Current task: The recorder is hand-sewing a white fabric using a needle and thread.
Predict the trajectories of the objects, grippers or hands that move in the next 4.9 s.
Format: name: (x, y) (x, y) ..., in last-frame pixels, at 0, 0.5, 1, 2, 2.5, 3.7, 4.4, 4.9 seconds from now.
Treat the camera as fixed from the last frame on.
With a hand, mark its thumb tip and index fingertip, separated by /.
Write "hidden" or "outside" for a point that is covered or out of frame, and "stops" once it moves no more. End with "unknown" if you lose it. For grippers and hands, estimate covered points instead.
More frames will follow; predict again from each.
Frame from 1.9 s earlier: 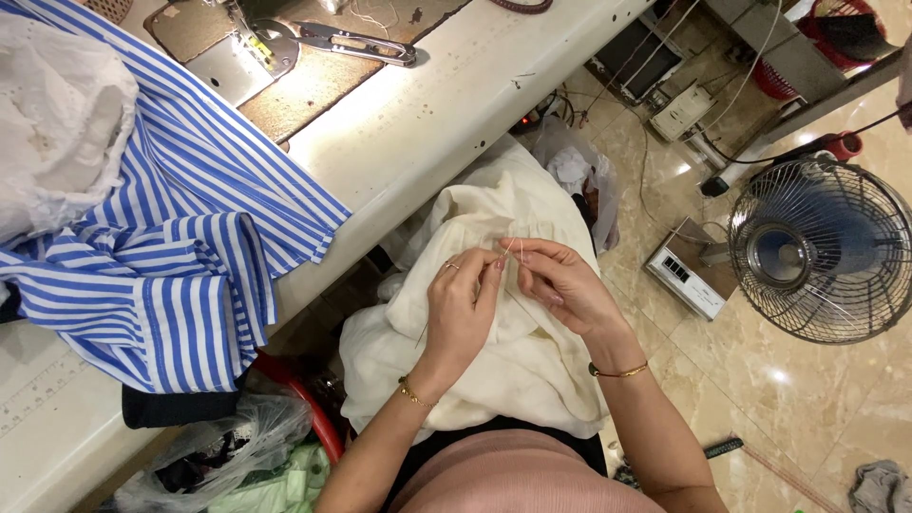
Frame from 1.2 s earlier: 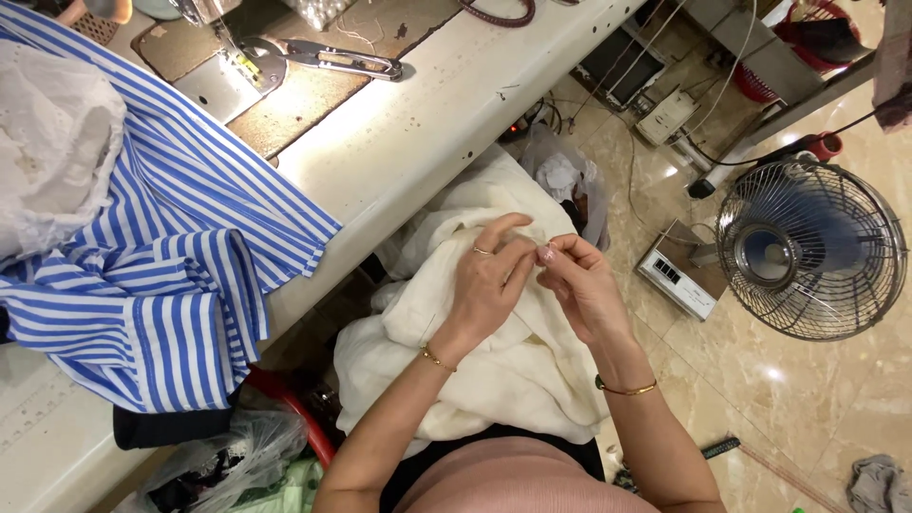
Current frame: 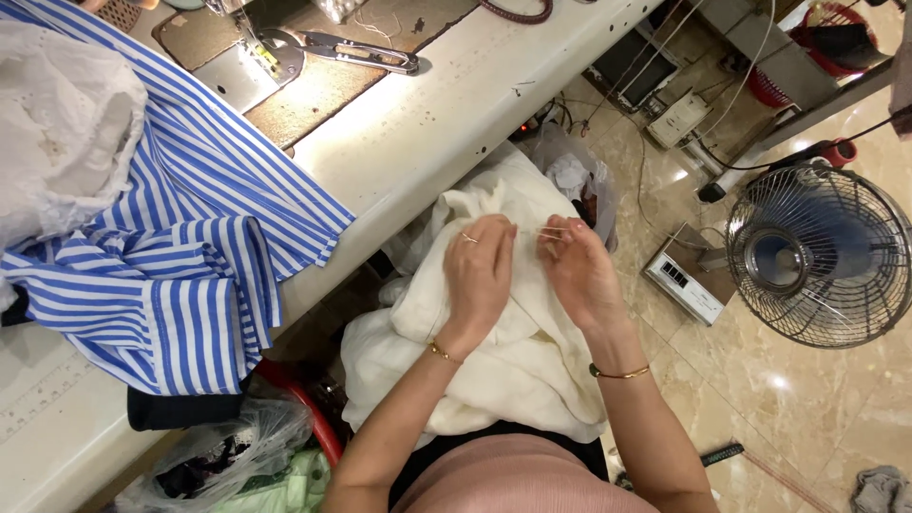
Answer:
white sewing thread with needle: (542, 232) (526, 236) (533, 255) (529, 255) (531, 254) (542, 251) stops
left hand: (516, 235)/(515, 234) (511, 231)/(511, 226) (513, 258)/(521, 260) (525, 252)/(528, 238) (510, 246)/(511, 248) (521, 250)/(527, 253) (533, 241)/(535, 243) (533, 251)/(541, 245)
right hand: (570, 227)/(567, 240) (552, 259)/(542, 261) (573, 238)/(563, 247) (538, 263)/(528, 270) (572, 250)/(554, 250) (564, 242)/(552, 256) (594, 232)/(568, 244) (577, 235)/(565, 269)

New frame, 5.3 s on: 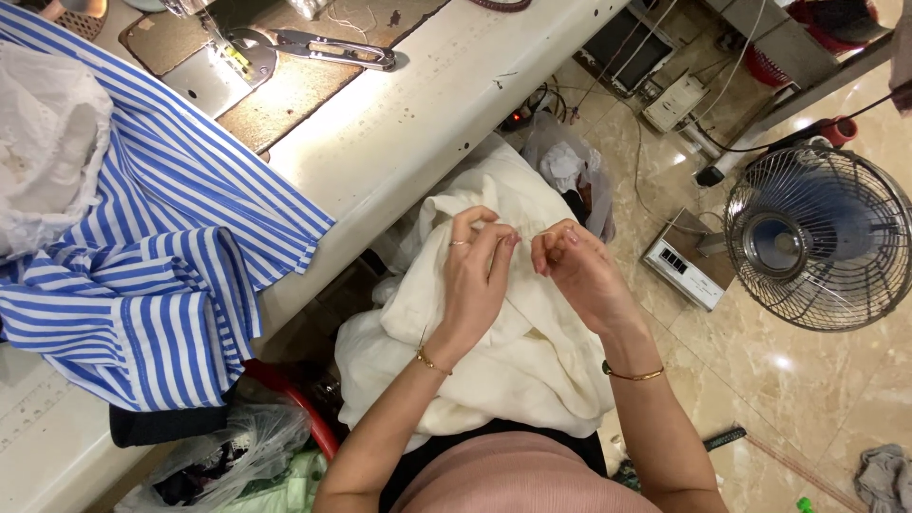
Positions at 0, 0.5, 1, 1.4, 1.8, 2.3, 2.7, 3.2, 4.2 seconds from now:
white sewing thread with needle: (529, 239) (514, 259) (512, 255) (514, 255) (532, 250) (546, 237) (548, 235) (552, 224) (528, 232)
left hand: (512, 237)/(513, 240) (504, 253)/(504, 254) (499, 262)/(500, 262) (514, 264)/(507, 266) (526, 256)/(521, 259) (535, 238)/(532, 243) (531, 231)/(529, 237) (532, 226)/(534, 223) (514, 226)/(517, 216)
right hand: (569, 233)/(552, 250) (549, 247)/(529, 257) (527, 255)/(507, 245) (525, 258)/(516, 254) (543, 248)/(535, 258) (563, 231)/(550, 241) (580, 222)/(565, 241) (598, 225)/(587, 242) (552, 246)/(531, 258)

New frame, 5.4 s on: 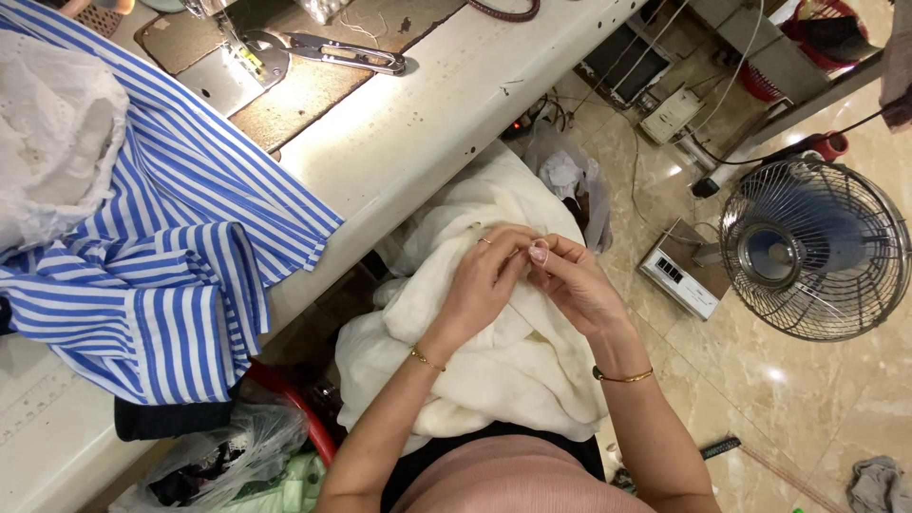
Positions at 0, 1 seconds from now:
left hand: (520, 253)/(524, 248) (501, 237)/(501, 232)
right hand: (538, 250)/(537, 256) (571, 246)/(552, 263)

